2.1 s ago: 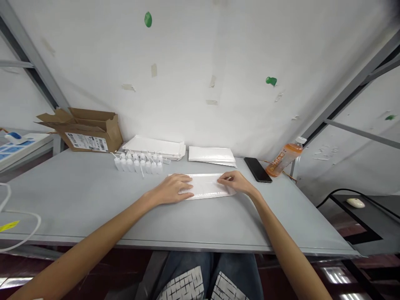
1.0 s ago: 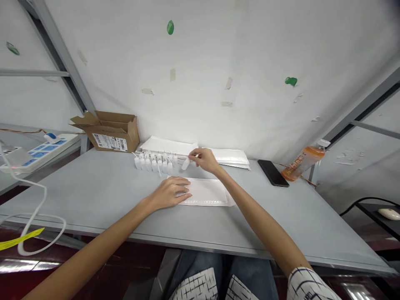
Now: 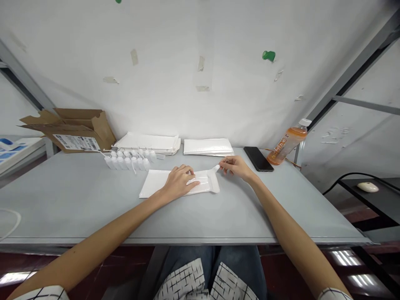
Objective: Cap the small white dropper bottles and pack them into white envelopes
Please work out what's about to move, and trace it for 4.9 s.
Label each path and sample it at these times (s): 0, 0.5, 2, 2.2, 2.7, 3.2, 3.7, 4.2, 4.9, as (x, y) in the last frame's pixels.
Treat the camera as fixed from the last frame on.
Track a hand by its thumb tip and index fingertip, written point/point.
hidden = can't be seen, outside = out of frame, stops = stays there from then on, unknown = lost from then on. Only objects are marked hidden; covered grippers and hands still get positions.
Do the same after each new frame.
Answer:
white padded envelope: (179, 183) (178, 183) (159, 180) (159, 181) (164, 187) (180, 182) stops
white dropper nozzle cap: hidden hidden (162, 153) (160, 153) (184, 152) (226, 159) (216, 169) (214, 170) hidden
left hand: (198, 180)/(194, 180) (191, 170)/(191, 175) (167, 167)/(167, 173) (165, 167)/(166, 173) (173, 173)/(174, 179) (193, 172)/(191, 178) (192, 170)/(192, 174) (191, 169)/(191, 174) (194, 177)/(195, 175)
right hand: (217, 163)/(221, 167) (215, 169)/(217, 172) (167, 157)/(168, 156) (161, 160)/(163, 158) (183, 154)/(186, 155) (224, 147)/(223, 151) (209, 173)/(211, 170) (212, 175)/(210, 171) (211, 177)/(208, 175)

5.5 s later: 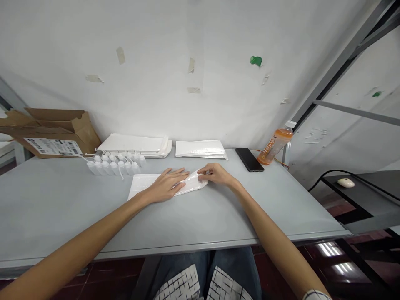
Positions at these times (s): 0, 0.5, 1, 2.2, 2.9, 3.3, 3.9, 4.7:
right hand: (198, 178)/(197, 176) (201, 179)/(200, 178) (201, 180)/(200, 182) (198, 182)/(197, 183) (199, 181)/(197, 184) (202, 180)/(201, 180) (201, 181)/(201, 182) (202, 183)/(203, 184)

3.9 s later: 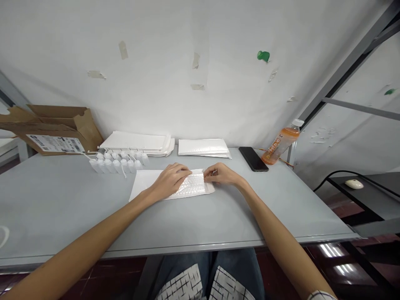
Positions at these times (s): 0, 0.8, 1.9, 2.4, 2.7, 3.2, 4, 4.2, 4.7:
left hand: (186, 175)/(193, 176) (193, 186)/(191, 178) (192, 192)/(191, 177) stops
right hand: (204, 180)/(204, 181) (205, 182)/(206, 183) (207, 184)/(210, 185) (208, 184)/(207, 185) (206, 183)/(212, 183) (207, 183)/(206, 185) (206, 178)/(213, 180) (207, 172)/(214, 178) (201, 171)/(203, 176)

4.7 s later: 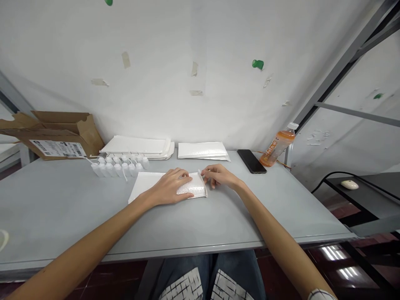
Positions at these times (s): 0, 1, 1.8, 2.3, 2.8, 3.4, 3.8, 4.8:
white padded envelope: (168, 186) (169, 185) (207, 147) (201, 144) stops
left hand: (192, 194)/(192, 183) (191, 185)/(193, 181) (193, 191)/(196, 176) (195, 193)/(193, 184) (193, 189)/(192, 183) (192, 186)/(190, 184) (184, 175)/(184, 179) (165, 157)/(164, 167)
right hand: (200, 174)/(203, 178) (208, 181)/(200, 176) (229, 143)/(231, 145) (229, 144)/(232, 142) (239, 151)/(240, 149) (232, 152)/(230, 157) (220, 150)/(221, 160) (159, 148)/(160, 154)

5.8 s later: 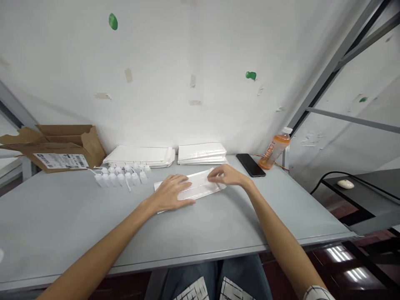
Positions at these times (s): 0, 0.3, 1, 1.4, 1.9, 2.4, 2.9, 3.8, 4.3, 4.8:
right hand: (213, 175)/(210, 177) (240, 157)/(250, 154) (236, 153)/(235, 160) (211, 168)/(216, 179) (208, 173)/(211, 180) (232, 159)/(232, 162) (240, 162)/(251, 163) (231, 165)/(232, 169) (230, 166)/(231, 170) (234, 162)/(238, 157)

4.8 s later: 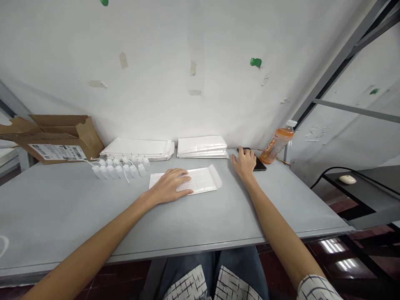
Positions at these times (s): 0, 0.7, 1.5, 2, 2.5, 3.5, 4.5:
small white dropper bottle: hidden hidden (138, 165) (135, 155) (193, 163) (213, 170) (213, 169)
left hand: (191, 191)/(191, 182) (183, 173)/(184, 169) (140, 158)/(134, 160) (136, 143)/(134, 146) (193, 149)/(192, 153) (206, 190)/(203, 173) (198, 176)/(204, 175)
right hand: (235, 155)/(238, 151) (234, 155)/(239, 154) (227, 154)/(227, 157) (226, 151)/(224, 155) (199, 163)/(197, 162) (211, 162)/(217, 169) (216, 165)/(217, 167)

